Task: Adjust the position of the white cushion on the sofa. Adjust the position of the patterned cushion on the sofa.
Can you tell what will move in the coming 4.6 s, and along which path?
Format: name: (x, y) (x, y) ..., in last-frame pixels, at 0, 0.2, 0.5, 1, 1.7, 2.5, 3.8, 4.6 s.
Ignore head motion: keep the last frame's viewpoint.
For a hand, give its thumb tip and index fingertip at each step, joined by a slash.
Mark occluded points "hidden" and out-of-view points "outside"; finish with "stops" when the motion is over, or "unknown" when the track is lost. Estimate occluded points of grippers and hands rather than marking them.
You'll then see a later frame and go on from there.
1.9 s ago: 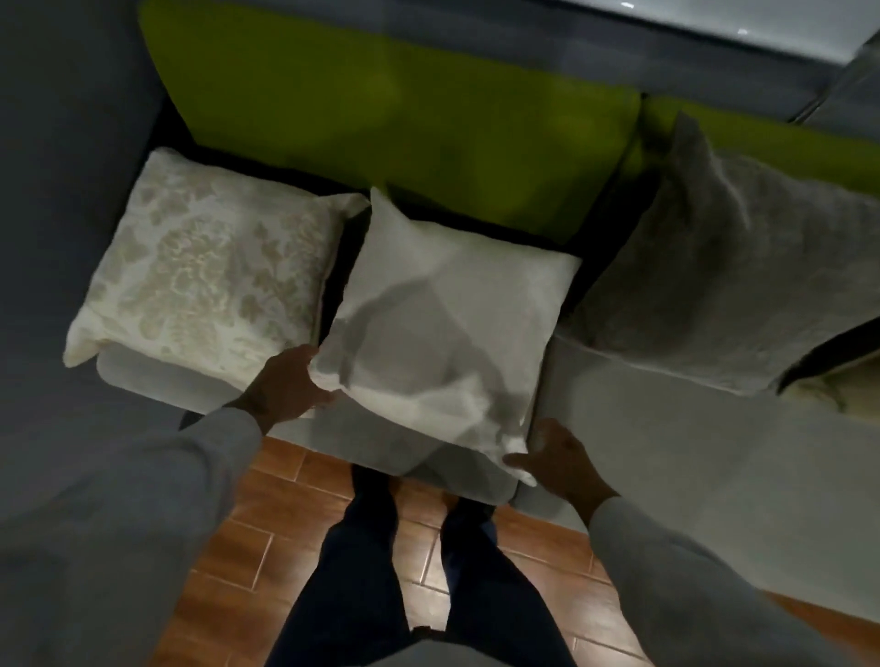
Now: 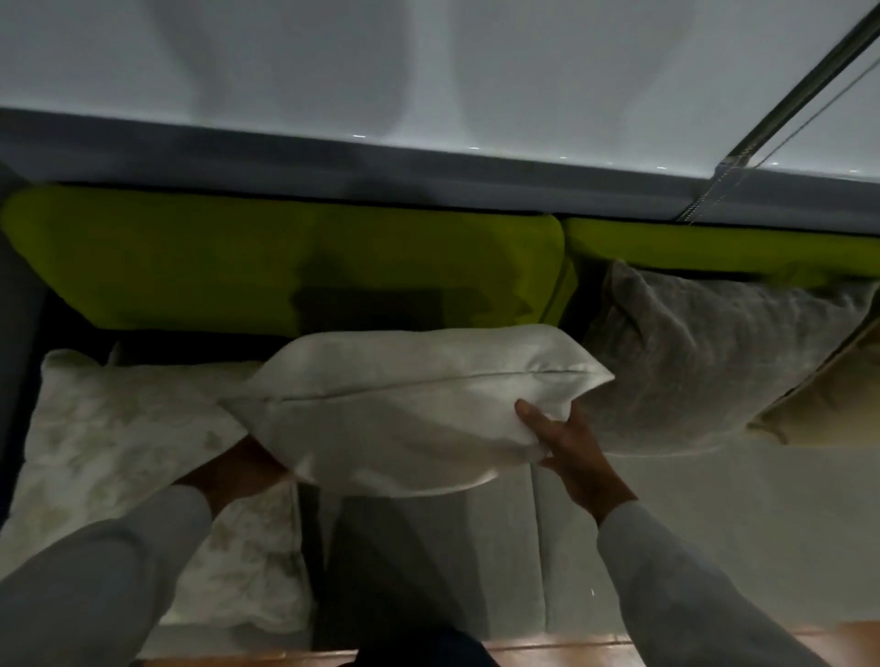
white cushion: (419, 408) (430, 370) (430, 350) (443, 348) (441, 351) (428, 362) stops
cream floral patterned cushion: (151, 468) (151, 468) (151, 468) (151, 468) (151, 468) (151, 468) (211, 467) (164, 404)
right hand: (514, 406)/(527, 380) (517, 371)/(530, 346) (492, 353)/(522, 326) (514, 334)/(553, 298) (592, 281)/(585, 291) (444, 325)/(463, 311) (248, 615)/(296, 556) (193, 479)/(209, 471)

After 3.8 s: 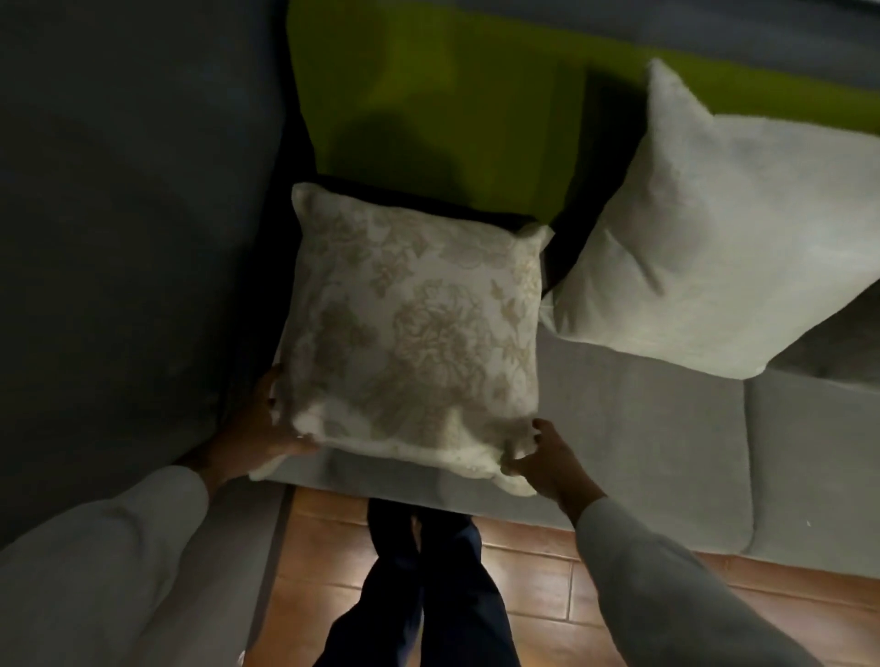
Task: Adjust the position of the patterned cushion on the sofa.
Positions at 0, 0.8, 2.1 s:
cream floral patterned cushion: (410, 337) (413, 254) (416, 212)
left hand: (320, 447)/(287, 370) (225, 226)/(221, 207) (277, 52)/(285, 48)
right hand: (500, 469)/(528, 428) (557, 304)/(560, 302) (560, 97)/(557, 98)

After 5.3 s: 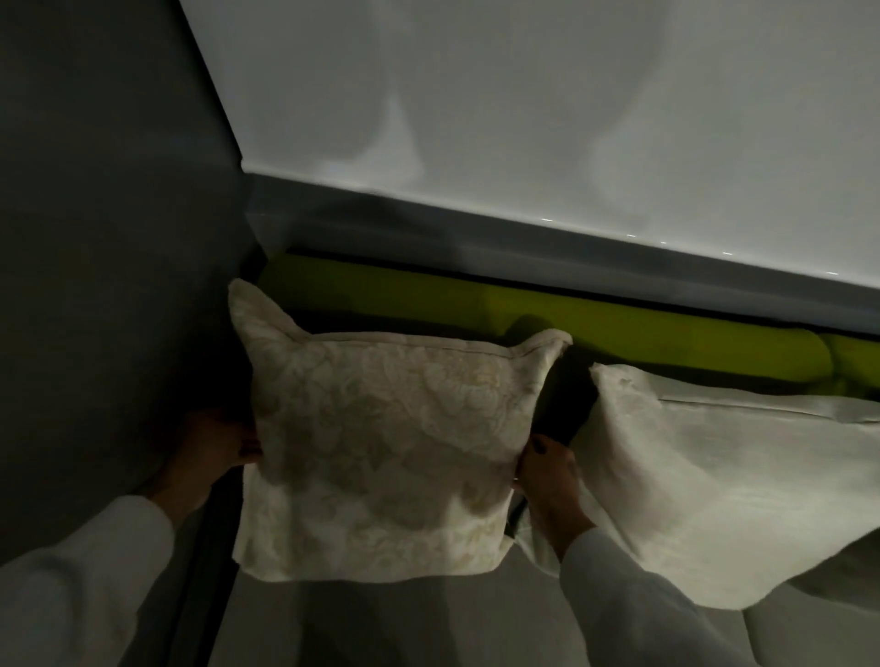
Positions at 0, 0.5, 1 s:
left hand: (251, 432)/(271, 434) (246, 405)/(267, 411) (266, 424)/(276, 422)
right hand: (525, 442)/(509, 448) (534, 464)/(529, 460) (537, 466)/(533, 463)

